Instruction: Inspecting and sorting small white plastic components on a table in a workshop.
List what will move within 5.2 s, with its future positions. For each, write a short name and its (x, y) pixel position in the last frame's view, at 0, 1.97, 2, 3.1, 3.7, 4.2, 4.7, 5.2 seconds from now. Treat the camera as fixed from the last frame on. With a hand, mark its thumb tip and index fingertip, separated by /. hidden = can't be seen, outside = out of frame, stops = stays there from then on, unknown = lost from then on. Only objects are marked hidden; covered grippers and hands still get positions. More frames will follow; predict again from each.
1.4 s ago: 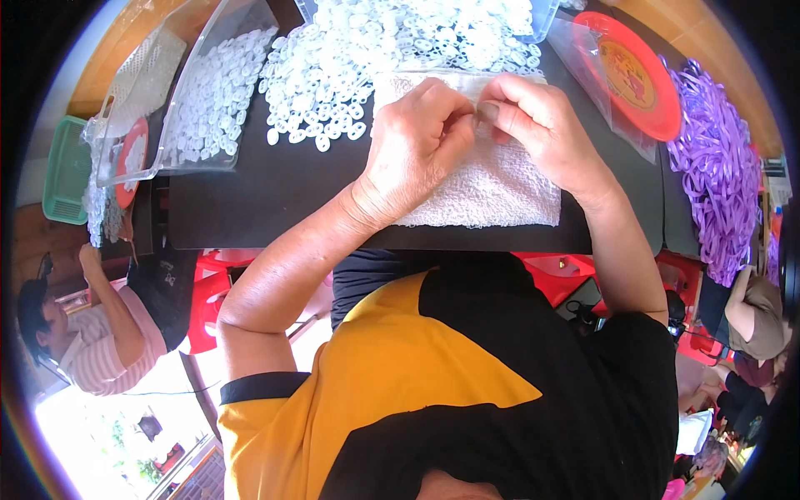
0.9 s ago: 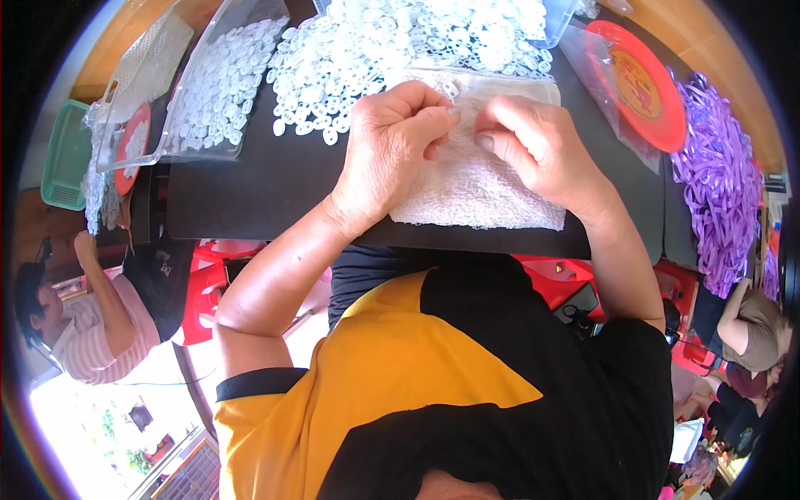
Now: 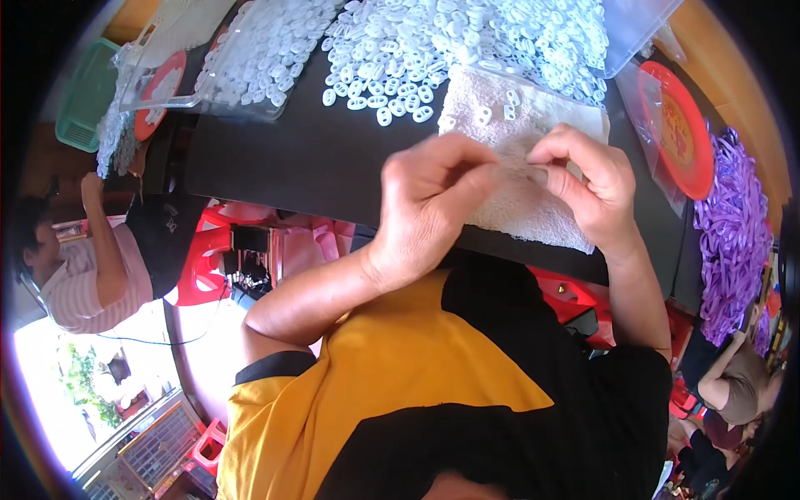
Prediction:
small translucent plastic ring: hidden (546, 120) (546, 120) (533, 119) (473, 64) (454, 49) (463, 54) (473, 62)
white oval plastic piece: (482, 115) (482, 115) (482, 115) (482, 115) (482, 115) (482, 115) (504, 104) (528, 92)
left hand: (490, 171)/(492, 167) (545, 121)/(542, 131) (543, 122)/(540, 131) (533, 126)/(526, 133) (468, 68)/(477, 78) (448, 51)/(455, 58) (460, 55)/(465, 61) (471, 66)/(474, 72)
right hand: (541, 169)/(540, 161) (564, 130)/(566, 124) (564, 130)/(566, 124) (559, 125)/(559, 117) (550, 122)/(554, 115) (512, 106)/(494, 102) (504, 126)/(496, 115) (505, 141)/(492, 132)

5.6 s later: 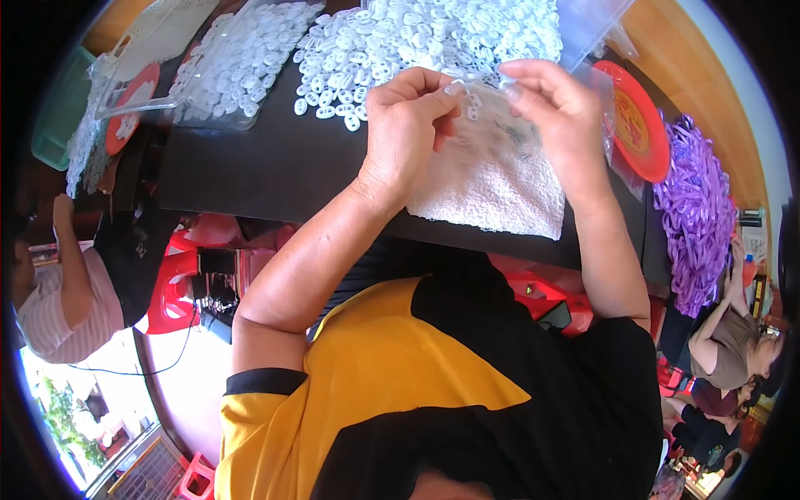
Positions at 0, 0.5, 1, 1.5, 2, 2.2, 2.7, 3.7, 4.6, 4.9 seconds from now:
small translucent plastic ring: (459, 84) (476, 95) (477, 96) (477, 103) (478, 99) (478, 103) hidden hidden hidden hidden
white oval plastic piece: (506, 85) (496, 94) (492, 95) (485, 102) (488, 100) (487, 102) (481, 101) (586, 161) stops
left hand: (453, 87)/(455, 93) (473, 100)/(475, 106) (474, 101)/(475, 105) (476, 106)/(475, 110) (476, 101)/(476, 108) (477, 107)/(476, 113) (474, 106)/(473, 113) (486, 118)/(491, 118) (481, 121)/(488, 122) (480, 119)/(486, 120)
right hand: (509, 93)/(503, 78) (503, 93)/(497, 84) (500, 97)/(496, 84) (491, 105)/(487, 95) (493, 99)/(487, 99) (491, 102)/(490, 108) (483, 101)/(487, 113) (589, 160)/(598, 162) (592, 166)/(597, 168) (593, 168)/(597, 168)

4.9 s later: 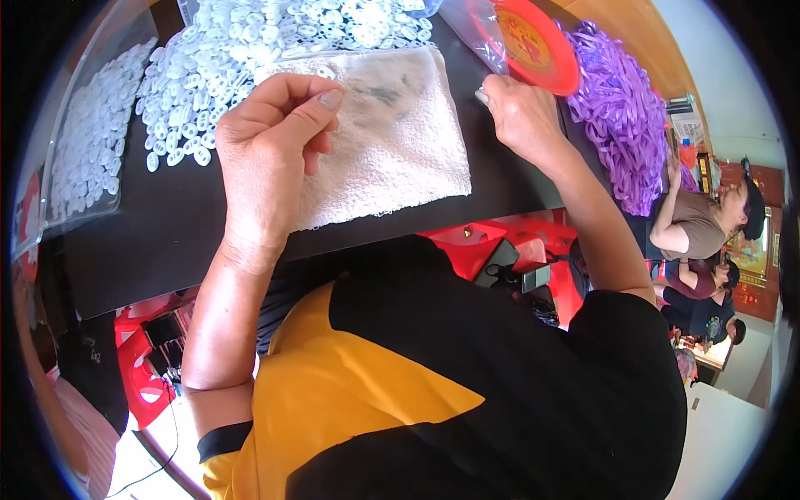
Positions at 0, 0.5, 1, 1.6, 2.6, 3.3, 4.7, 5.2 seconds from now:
white oval plastic piece: (480, 95) (457, 88) (382, 112) (356, 95) hidden hidden hidden hidden
left hand: (328, 96)/(338, 93) (346, 107)/(356, 98) (377, 132)/(370, 107) (356, 109)/(348, 92) (343, 113)/(344, 104) (354, 103)/(346, 104) (305, 112)/(313, 123) (320, 85)/(320, 79)
right hand: (491, 100)/(496, 98) (457, 88)/(466, 102) (387, 100)/(395, 124) (372, 80)/(363, 103) (430, 34)/(418, 58) (395, 71)/(392, 71) (373, 109)/(379, 111) (377, 96)/(376, 103)

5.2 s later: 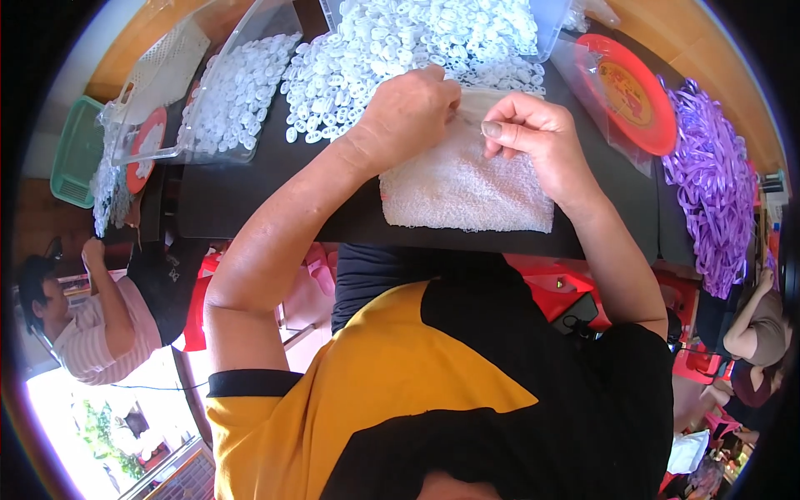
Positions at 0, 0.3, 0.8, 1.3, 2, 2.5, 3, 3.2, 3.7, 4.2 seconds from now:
left hand: (446, 108)/(447, 103) (444, 106)/(443, 101) (439, 100)/(442, 98) (439, 108)/(439, 104) (476, 131)/(478, 129) (448, 100)/(458, 101) (457, 104)/(465, 107) (454, 100)/(462, 104) (461, 113)/(463, 104) (462, 122)/(461, 93)
right hand: (490, 127)/(490, 133) (494, 121)/(492, 128) (498, 117)/(494, 123) (504, 106)/(503, 109) (512, 104)/(514, 101) (474, 101)/(474, 99) (465, 82)/(465, 79) (477, 88)/(477, 85) (480, 104)/(481, 103) (472, 117)/(472, 118)

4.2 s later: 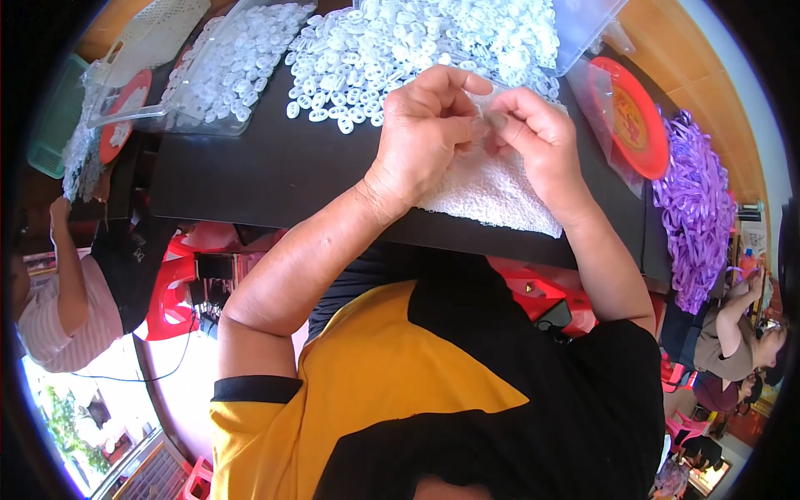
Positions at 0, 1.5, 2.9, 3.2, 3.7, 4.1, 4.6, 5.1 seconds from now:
small translucent plastic ring: hidden (481, 110) (480, 118) (461, 95) (469, 103) (472, 104) stops
left hand: (483, 124)/(487, 95) (482, 111)/(478, 119) (483, 119)/(480, 127) (459, 96)/(460, 102) (467, 103)/(467, 109) (469, 105)/(470, 112) (468, 105)/(471, 112) (474, 110)/(473, 118)
right hand: (491, 121)/(491, 121) (520, 57)/(514, 43) (497, 125)/(498, 119) (540, 84)/(540, 83) (559, 107)/(547, 101) (551, 120)/(542, 115) (547, 111)/(531, 105) (532, 103)/(525, 99)

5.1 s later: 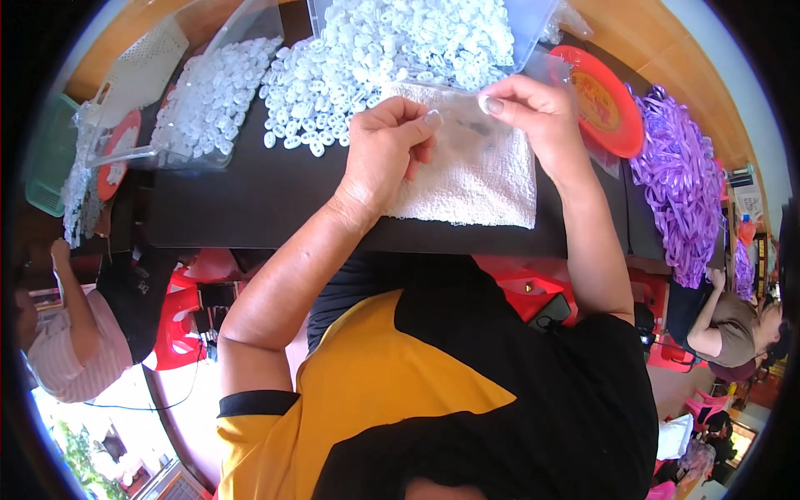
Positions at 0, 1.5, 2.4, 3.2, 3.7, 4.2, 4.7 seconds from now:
small translucent plastic ring: (435, 116) (464, 100) (474, 104) (469, 107) (471, 105) hidden hidden
white oval plastic piece: (485, 104) (483, 96) (482, 98) (477, 105) (481, 105) (469, 103) (538, 134)
left hand: (433, 117)/(434, 125) (464, 103)/(463, 112) (474, 109)/(469, 116) (469, 106)/(467, 118) (471, 107)/(468, 116) (465, 107)/(464, 117) (468, 100)/(470, 106)
right hand: (489, 101)/(483, 99) (488, 94)/(486, 100) (488, 98)/(486, 103) (477, 105)/(479, 119) (485, 102)/(487, 115) (474, 103)/(473, 116) (543, 132)/(552, 132)

